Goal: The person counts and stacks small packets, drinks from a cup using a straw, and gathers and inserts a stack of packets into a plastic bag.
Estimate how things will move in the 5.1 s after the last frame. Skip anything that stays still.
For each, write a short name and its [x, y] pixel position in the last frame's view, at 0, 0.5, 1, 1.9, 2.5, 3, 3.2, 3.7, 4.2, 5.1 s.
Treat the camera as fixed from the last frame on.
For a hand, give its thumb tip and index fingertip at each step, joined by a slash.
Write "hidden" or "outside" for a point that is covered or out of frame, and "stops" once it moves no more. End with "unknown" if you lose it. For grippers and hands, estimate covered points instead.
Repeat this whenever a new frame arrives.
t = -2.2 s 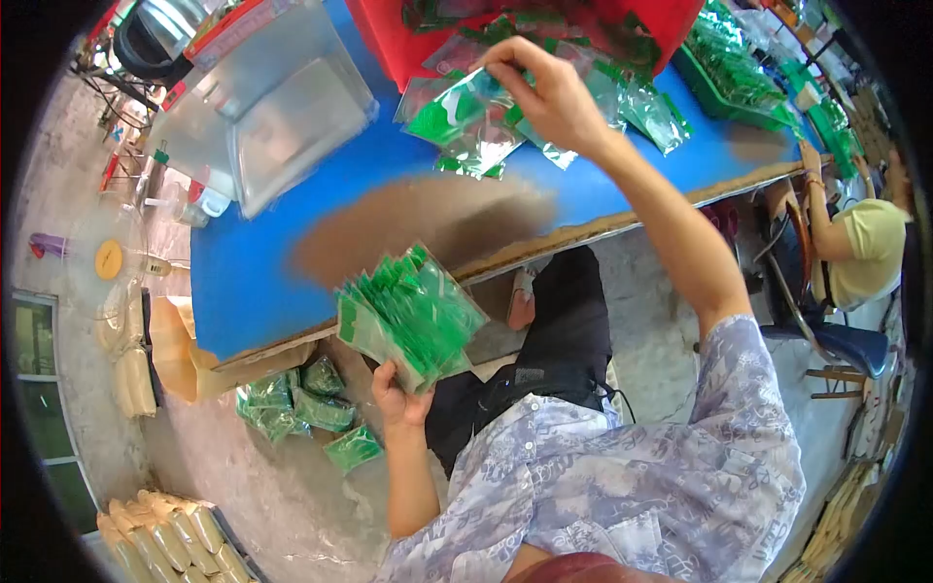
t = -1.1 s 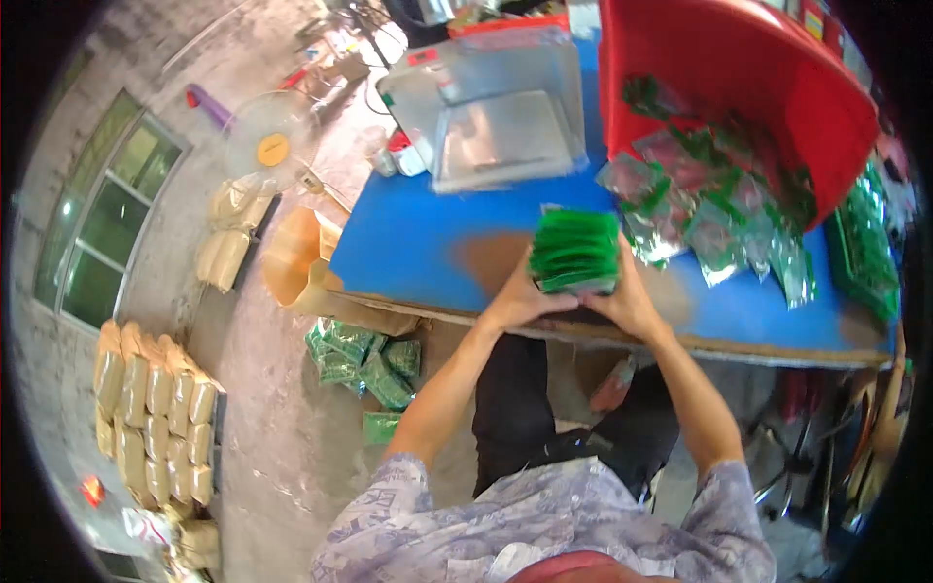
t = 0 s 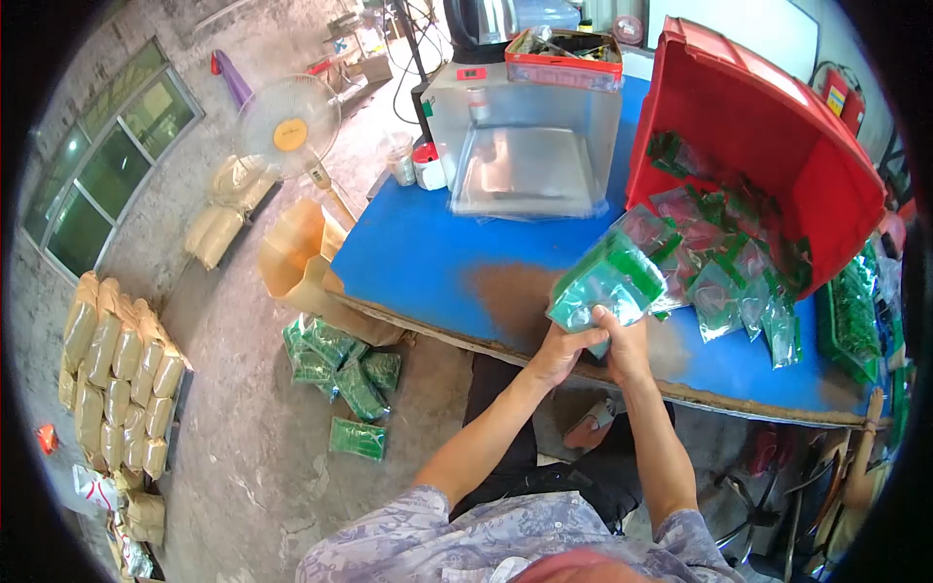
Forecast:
stack of green and clear packets: [606, 286] [596, 310] [582, 303] [601, 339] [662, 357] [664, 358] [663, 354] [664, 349] [649, 344] [640, 312]
large clear plastic bag: hidden hidden hidden hidden hidden [534, 175] [539, 174] [564, 291] [624, 306] [665, 319]
left hand: [603, 333]/[598, 293] [583, 348]/[567, 265] [572, 340]/[572, 290] [568, 317]/[578, 293] [593, 233]/[588, 238] [524, 183]/[515, 190] [526, 184]/[513, 191] [591, 274]/[570, 284] [646, 314]/[624, 320] [689, 368]/[670, 369]
right hand: [596, 309]/[605, 286] [592, 343]/[631, 280] [588, 325]/[608, 292] [596, 376]/[615, 316] [694, 347]/[669, 335] [701, 349]/[671, 339] [700, 346]/[671, 334] [669, 337]/[669, 327] [662, 315]/[643, 316] [633, 315]/[646, 293]

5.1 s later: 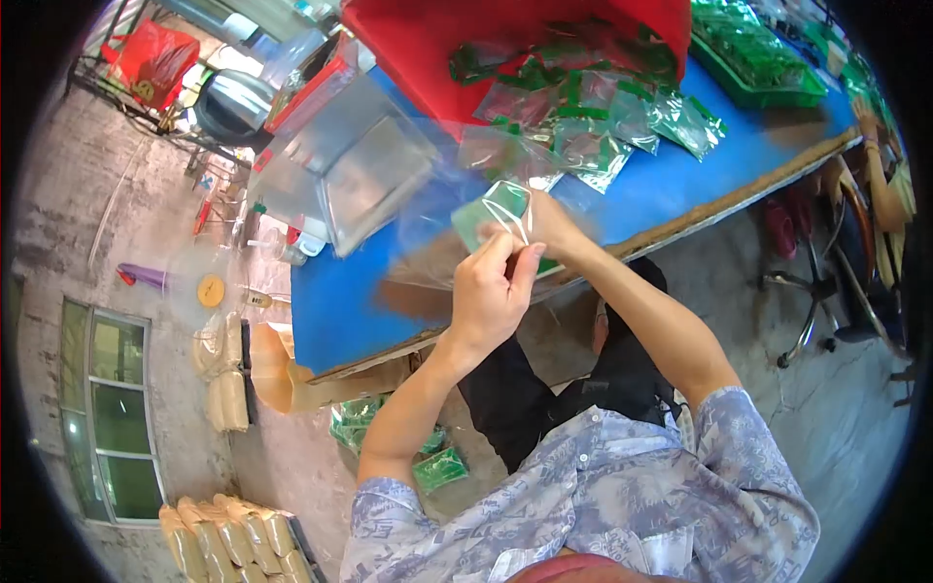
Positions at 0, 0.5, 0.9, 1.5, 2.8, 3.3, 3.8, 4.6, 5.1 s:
stack of green and clear packets: [499, 223] [490, 253] [472, 273] [481, 276] [447, 289] [445, 291] [446, 283] [433, 280] [443, 279]
large clear plastic bag: [474, 226] [491, 267] [484, 283] [527, 289] [495, 295] [491, 305] [483, 300] [469, 298] [470, 308]
left hand: [537, 246]/[523, 260] [583, 333]/[567, 335] [498, 201]/[495, 197] [478, 271]/[426, 234] [410, 297]/[418, 284] [406, 316]/[419, 305] [403, 319]/[411, 303] [396, 292]/[401, 285] [397, 282]/[390, 270]
right hand: [485, 233]/[498, 201] [473, 243]/[476, 230] [455, 265]/[463, 225] [484, 268]/[479, 255] [470, 244]/[440, 271] [451, 272]/[431, 290] [477, 248]/[461, 263] [469, 229]/[445, 248] [461, 263]/[453, 267]

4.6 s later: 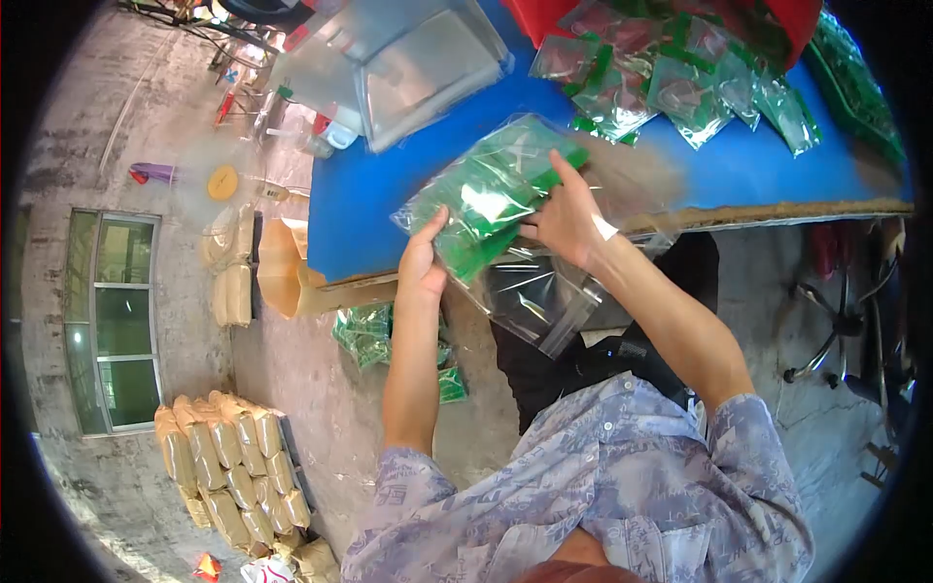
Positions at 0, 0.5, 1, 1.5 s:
stack of green and clear packets: [490, 197] [501, 198] [512, 188] [520, 187]
left hand: [441, 203]/[446, 196] [444, 192]/[438, 176] [517, 186]/[521, 152] [429, 252]/[425, 228]
right hand: [550, 148]/[512, 163] [529, 185]/[516, 186] [551, 271]/[559, 239] [693, 247]/[685, 229]

